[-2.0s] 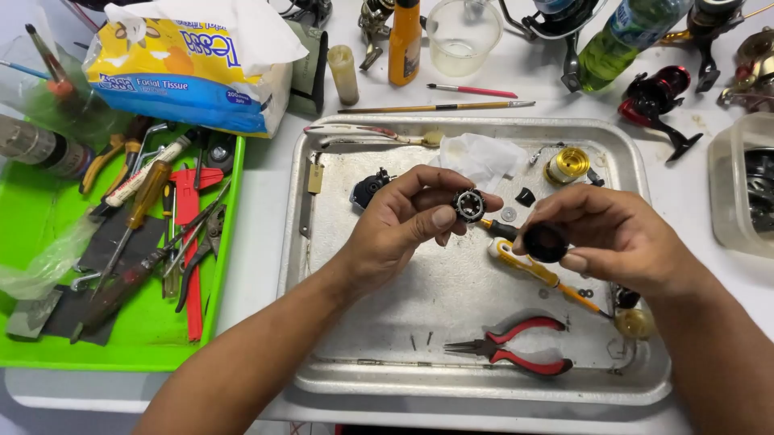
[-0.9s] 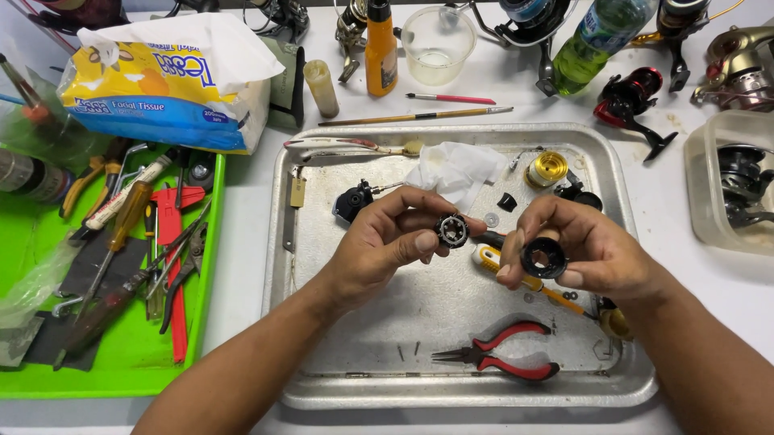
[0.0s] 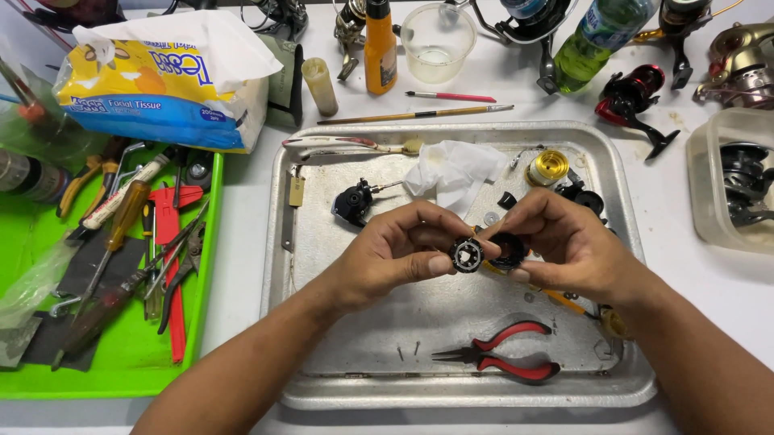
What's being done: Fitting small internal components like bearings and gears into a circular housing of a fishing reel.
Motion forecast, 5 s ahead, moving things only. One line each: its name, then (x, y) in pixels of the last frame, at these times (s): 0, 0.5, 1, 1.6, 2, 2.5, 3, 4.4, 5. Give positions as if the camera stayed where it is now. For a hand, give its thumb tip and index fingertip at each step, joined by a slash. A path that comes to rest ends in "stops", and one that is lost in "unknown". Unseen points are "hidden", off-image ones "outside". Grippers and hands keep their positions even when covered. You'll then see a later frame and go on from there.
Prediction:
round roller clutch bearing: (467, 255) (468, 253) (462, 250) (462, 248) (460, 237) (456, 229) (457, 230) (463, 243) (462, 243)
black circular housing cap: (505, 250) (512, 235) (514, 231) (520, 226) (514, 224) stops
left hand: (449, 264)/(466, 238) (448, 262)/(469, 236) (445, 264)/(456, 231) (449, 265)/(450, 234) (449, 257)/(455, 223) (443, 243)/(452, 216) (440, 239)/(449, 215) (443, 251)/(456, 202) (442, 250)/(455, 204)
right hand: (515, 274)/(507, 232) (525, 255)/(518, 219) (525, 249)/(510, 213) (526, 248)/(512, 206) (506, 248)/(512, 200) (508, 247)/(511, 197) (517, 247)/(513, 198) (529, 231)/(513, 213) (524, 232)/(512, 205)

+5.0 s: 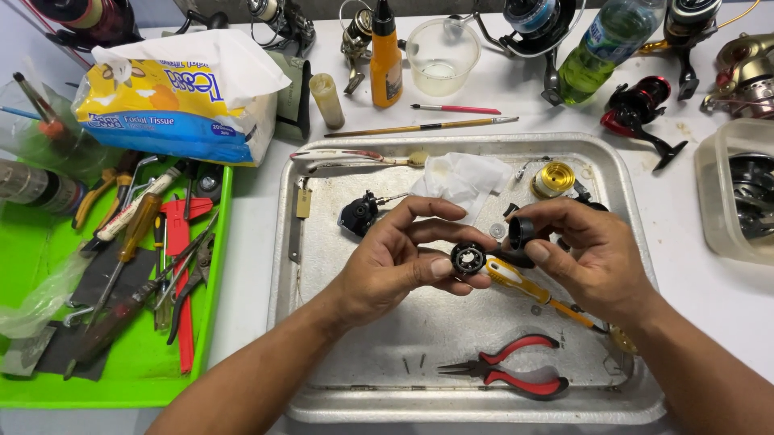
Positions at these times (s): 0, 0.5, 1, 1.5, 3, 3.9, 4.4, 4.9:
round roller clutch bearing: (468, 259) (469, 259) (469, 258) (470, 257) (472, 261) (471, 271) (473, 275) (472, 269)
black circular housing cap: (520, 233) (516, 234) (519, 227) (526, 239) (523, 234) (460, 306) (460, 297) (462, 288)
left hand: (447, 265)/(460, 219) (449, 267)/(461, 224) (448, 268)/(461, 223) (449, 266)/(462, 220) (451, 268)/(464, 217) (450, 274)/(467, 219) stops
right hand: (530, 246)/(518, 220) (526, 247)/(513, 221) (523, 247)/(516, 201) (523, 262)/(532, 214) (521, 252)/(527, 210) (467, 326)/(454, 291) (465, 310)/(460, 280) (474, 278)/(486, 244)

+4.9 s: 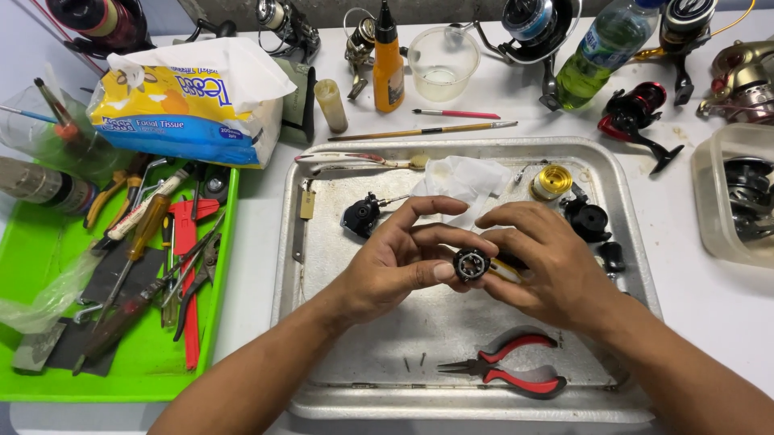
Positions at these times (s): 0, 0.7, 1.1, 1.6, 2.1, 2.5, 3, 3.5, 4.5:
round roller clutch bearing: (470, 265) (471, 267) (471, 267) (479, 290) (485, 297) (486, 295) (488, 287) (492, 276) (484, 281)
black circular housing cap: (461, 284) (461, 301) stops
left hand: (450, 271)/(464, 210) (451, 272)/(465, 209) (451, 267)/(466, 209) (458, 284)/(481, 213) (461, 288)/(484, 211) (462, 300)/(484, 207) (444, 261)/(457, 216) (466, 298)/(468, 232) (459, 267)/(469, 218)
right hand: (474, 276)/(485, 242) (467, 319)/(459, 285) (496, 256)/(495, 225) (480, 310)/(482, 250) (478, 312)/(480, 272) (478, 315)/(489, 268) (475, 306)/(489, 260) (480, 293)/(493, 249) (478, 296)/(479, 256)

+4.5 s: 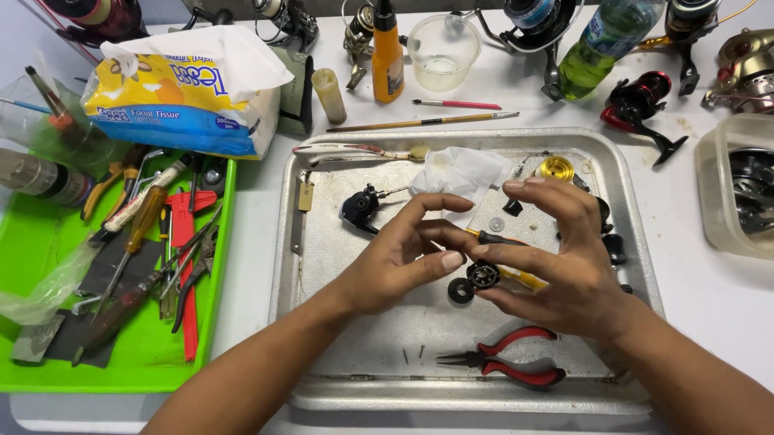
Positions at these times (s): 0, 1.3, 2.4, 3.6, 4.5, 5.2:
round roller clutch bearing: (483, 274) (472, 268) (455, 236) (476, 260) hidden hidden
black circular housing cap: (461, 290) (461, 290) (470, 274) (481, 259) (480, 253) (475, 253)
left hand: (457, 260)/(468, 210) (453, 272)/(478, 203) (439, 245)/(447, 179) (461, 262)/(471, 208) (457, 271)/(460, 184) (460, 259)/(451, 181)
right hand: (476, 289)/(478, 249) (497, 299)/(482, 233) (466, 290)/(465, 251) (465, 275)/(498, 241) (460, 264)/(497, 238) (470, 262)/(479, 231)

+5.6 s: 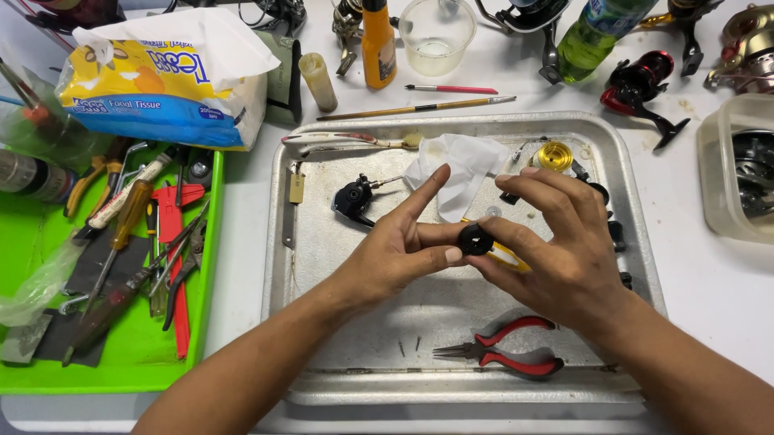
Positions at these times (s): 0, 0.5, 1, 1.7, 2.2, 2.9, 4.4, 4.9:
black circular housing cap: (475, 240) (472, 242) (468, 235) (475, 242) (478, 245) (478, 245) (479, 257) (479, 263)
left hand: (459, 253)/(445, 166) (459, 250)/(439, 166) (457, 238)/(442, 168) (464, 250)/(454, 193) (460, 248)/(457, 197) (458, 246)/(457, 194) stops
right hand: (465, 250)/(484, 218) (461, 252)/(484, 223) (464, 261)/(480, 211) (488, 246)/(489, 246) (491, 250)/(490, 248) (474, 264)/(482, 223) (483, 282)/(484, 232) (482, 286)/(484, 238)

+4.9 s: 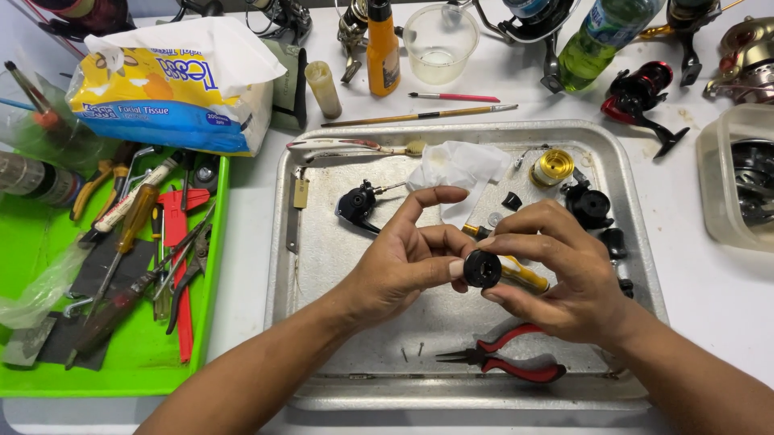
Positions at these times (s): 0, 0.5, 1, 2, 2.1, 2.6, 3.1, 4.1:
left hand: (462, 269)/(464, 199) (461, 268)/(459, 196) (463, 273)/(458, 211) (462, 270)/(457, 213) (463, 271)/(459, 214) (462, 258)/(470, 205) (459, 258)/(469, 205) (466, 266)/(478, 210)
right hand: (484, 292)/(486, 245) (483, 285)/(483, 239) (479, 294)/(488, 246) (484, 290)/(484, 249) (485, 289)/(484, 246) (487, 275)/(495, 236) (480, 278)/(489, 234) (485, 277)/(493, 262)

